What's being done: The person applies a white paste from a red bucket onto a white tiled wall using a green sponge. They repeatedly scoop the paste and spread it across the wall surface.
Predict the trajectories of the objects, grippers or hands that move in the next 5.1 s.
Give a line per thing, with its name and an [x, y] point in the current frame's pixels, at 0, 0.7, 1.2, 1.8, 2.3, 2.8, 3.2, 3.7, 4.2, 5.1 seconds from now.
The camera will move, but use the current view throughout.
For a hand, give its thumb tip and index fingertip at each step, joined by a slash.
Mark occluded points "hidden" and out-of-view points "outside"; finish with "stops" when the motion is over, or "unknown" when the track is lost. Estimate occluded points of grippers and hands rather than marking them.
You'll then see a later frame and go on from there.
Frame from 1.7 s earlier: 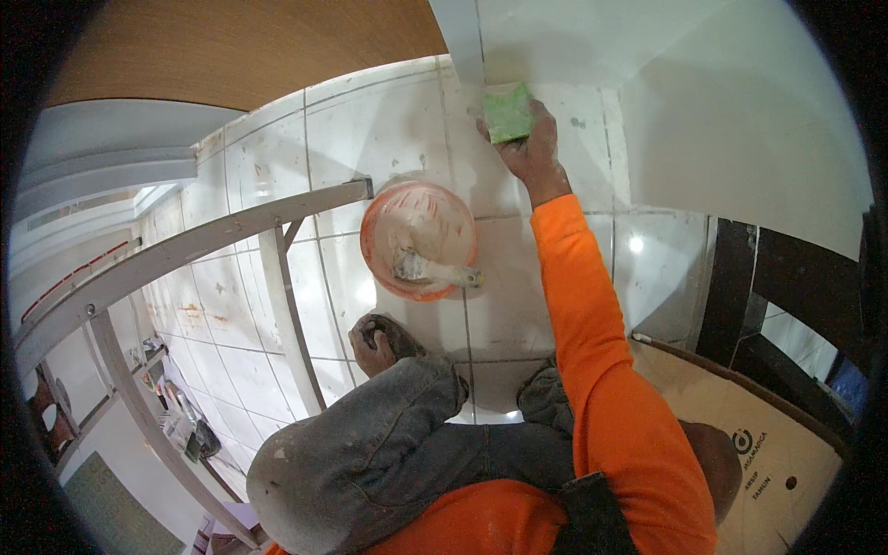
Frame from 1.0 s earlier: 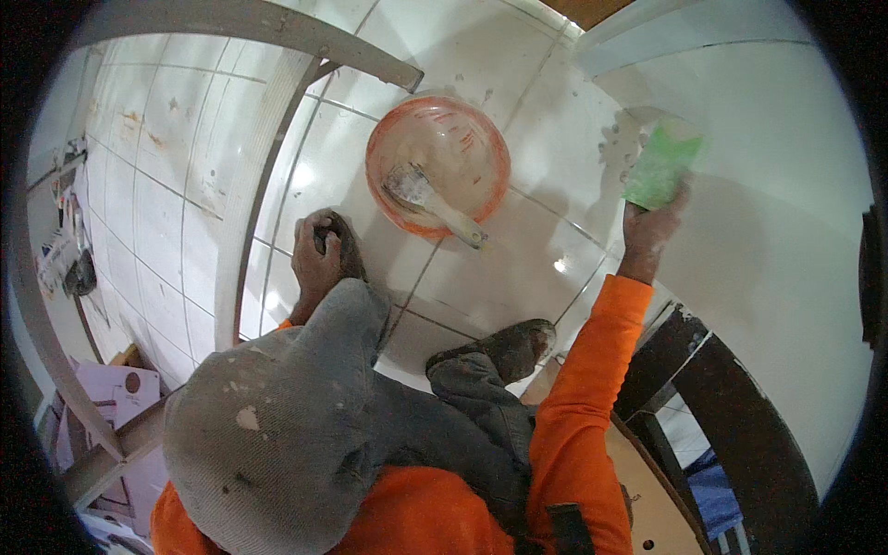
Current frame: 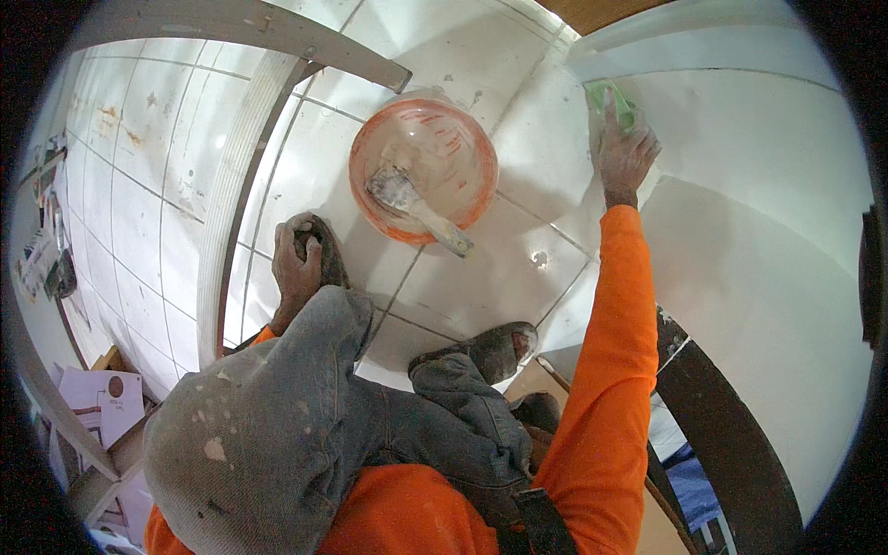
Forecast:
green plastic scraper: [608, 105] [613, 160] [578, 111] [640, 161] [583, 156] [579, 133] [582, 103] [608, 98] [573, 142] [540, 89]
right hand: [614, 123]/[606, 92] [617, 152]/[620, 135] [606, 117]/[593, 89] [636, 159]/[646, 132] [613, 161]/[583, 129] [596, 132]/[584, 116] [589, 99]/[578, 93] [602, 91]/[598, 85] [586, 143]/[577, 132] [519, 101]/[551, 87]

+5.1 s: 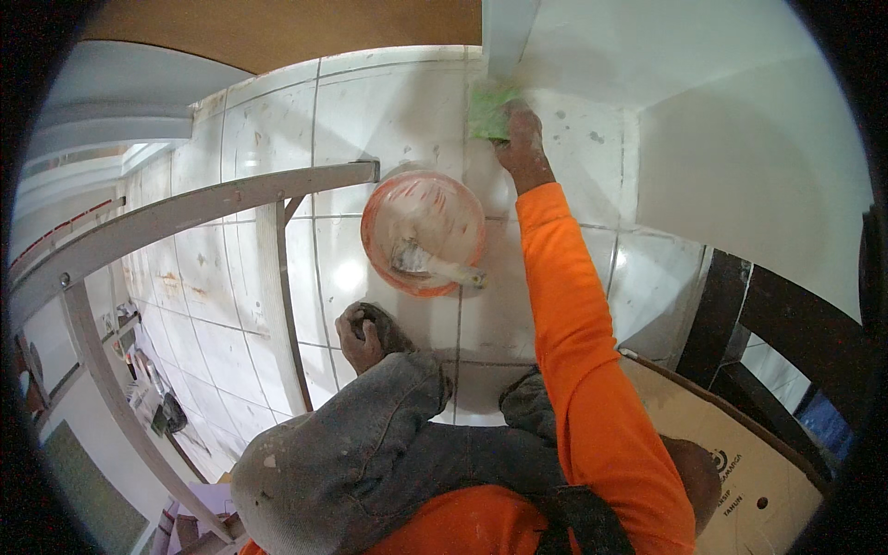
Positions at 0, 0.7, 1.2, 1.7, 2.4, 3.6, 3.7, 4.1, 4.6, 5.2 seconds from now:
green plastic scraper: [491, 111] [498, 128] [513, 126] [524, 120] [542, 86] [554, 101] [562, 90] [538, 126] [560, 112] [573, 206]
left hand: [368, 324]/[360, 312] [368, 324]/[359, 311] [367, 325]/[359, 312] [367, 325]/[358, 308] [373, 322]/[364, 306] [372, 322]/[362, 308] [371, 322]/[361, 309] [370, 323]/[362, 311] [358, 320]/[345, 299] [530, 252]/[536, 221]
right hand: [482, 131]/[498, 104] [515, 121]/[503, 114] [517, 134]/[517, 124] [536, 116]/[532, 113] [545, 89]/[539, 85] [552, 104]/[555, 91] [560, 110]/[565, 90] [548, 117]/[542, 112] [572, 106]/[559, 96] [578, 201]/[573, 177]

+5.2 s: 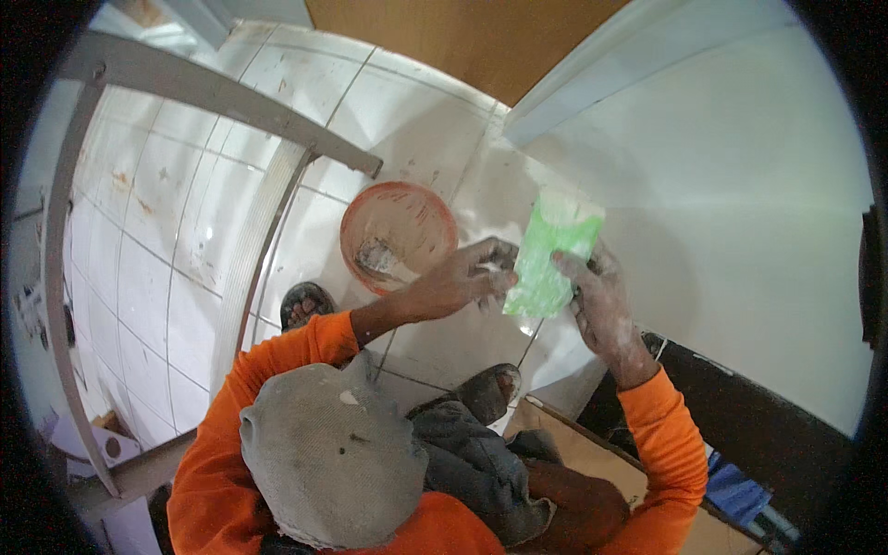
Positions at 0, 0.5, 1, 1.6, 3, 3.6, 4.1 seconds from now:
green plastic scraper: [554, 255] [539, 237] [505, 164] [509, 142] [528, 138] [510, 145] [512, 147]
left hand: [510, 279]/[514, 260] [489, 266]/[491, 237] [511, 168]/[488, 162] [521, 151]/[505, 149] [541, 148]/[525, 144] [522, 154]/[504, 148] [528, 158]/[512, 153]
right hand: [562, 252]/[558, 235] [553, 245]/[544, 231] [504, 185]/[496, 171] [498, 156]/[501, 146] [503, 150]/[507, 144] [513, 175]/[501, 155] [476, 164]/[501, 158]

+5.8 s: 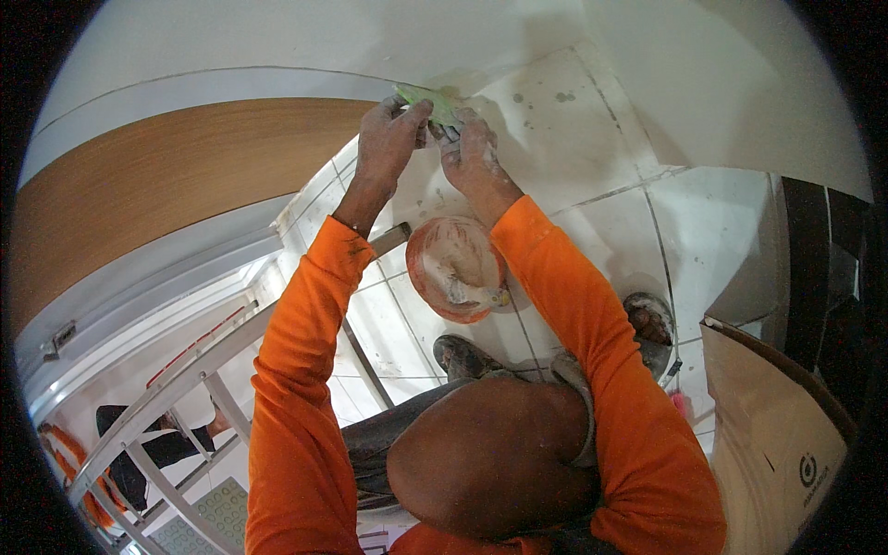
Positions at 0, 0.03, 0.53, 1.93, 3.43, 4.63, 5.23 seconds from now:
green plastic scraper: [429, 105] [422, 108] [404, 118] [503, 108] [494, 130] [485, 119] [477, 111]
left hand: [426, 103]/[427, 115] [420, 106]/[422, 117] [402, 124]/[402, 127] [455, 376]/[461, 375] [456, 361]/[469, 366] stops
right hand: [446, 123]/[445, 110] [443, 125]/[441, 113] [442, 126]/[431, 121] [505, 102]/[502, 103] [497, 142]/[503, 120] [484, 132]/[490, 115] [479, 125]/[484, 108]

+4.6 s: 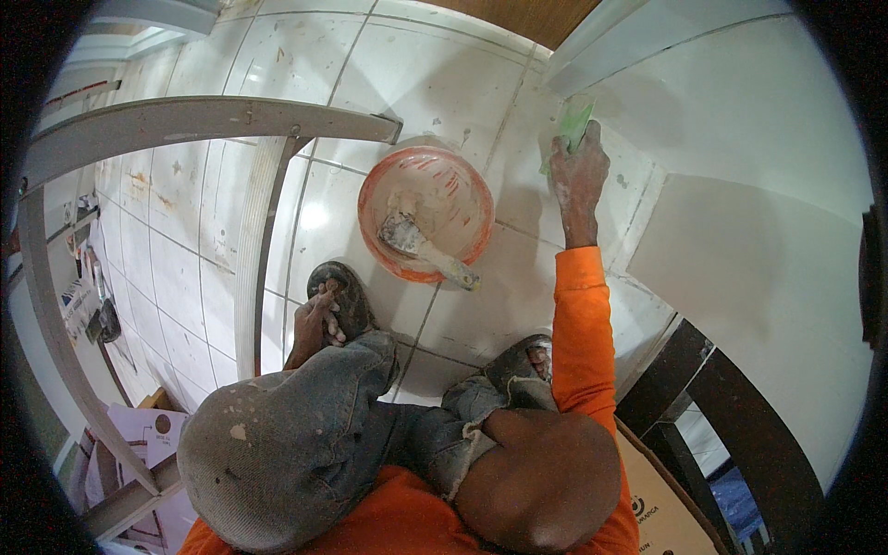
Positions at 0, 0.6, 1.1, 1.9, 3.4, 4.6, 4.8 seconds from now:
green plastic scraper: [570, 133] [583, 129] [611, 171] [577, 248] [417, 230] [423, 210] [417, 214]
red bucket of paste: [426, 214] [426, 214] [426, 214] [456, 199] [472, 201] stops
left hand: [325, 292]/[333, 308] [325, 292]/[334, 308] [326, 291]/[334, 306] [386, 200]/[375, 177] [398, 259]/[406, 245] [381, 222]/[414, 211] [380, 223]/[413, 212]
right hand: [559, 140]/[576, 136] [571, 137]/[588, 133] [607, 175]/[626, 159] [574, 257]/[581, 226] [462, 249]/[470, 230] [458, 234]/[462, 231] [491, 233]/[492, 222]

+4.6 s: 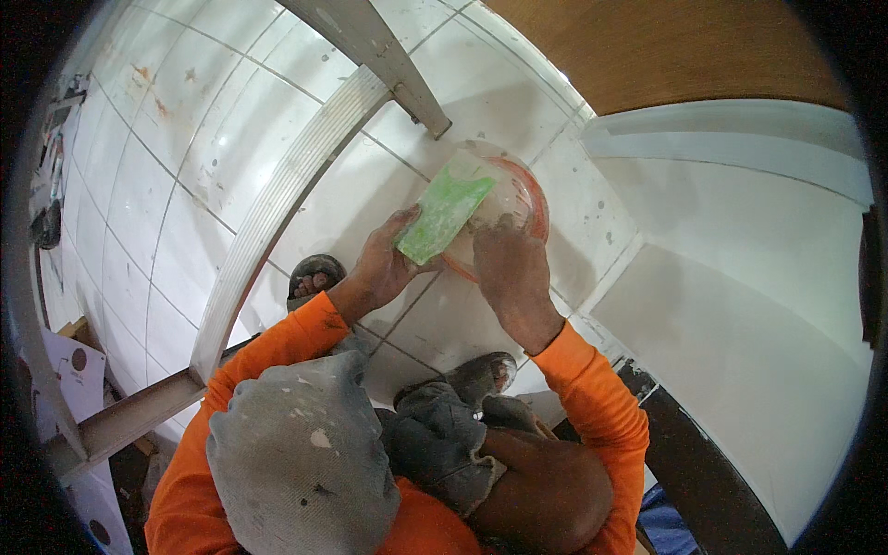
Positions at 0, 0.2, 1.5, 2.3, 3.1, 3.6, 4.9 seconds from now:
green plastic scraper: [448, 211] [442, 213] [451, 200] [444, 205] [478, 243] [455, 239] [493, 247]
paste-covered putty knife: hidden hidden [519, 247] [542, 259] [539, 269] [560, 267] [525, 288]
left hand: [407, 209]/[435, 209] [406, 209]/[435, 210] [412, 200]/[438, 197] [417, 208]/[425, 205] [449, 241]/[453, 227] [426, 238]/[431, 223] [478, 275]/[486, 253]
right hand: [484, 243]/[485, 242] [505, 251]/[506, 241] [521, 259]/[508, 239] [566, 279]/[553, 264] [537, 294]/[541, 272] [555, 296]/[562, 270] [479, 270]/[465, 248]

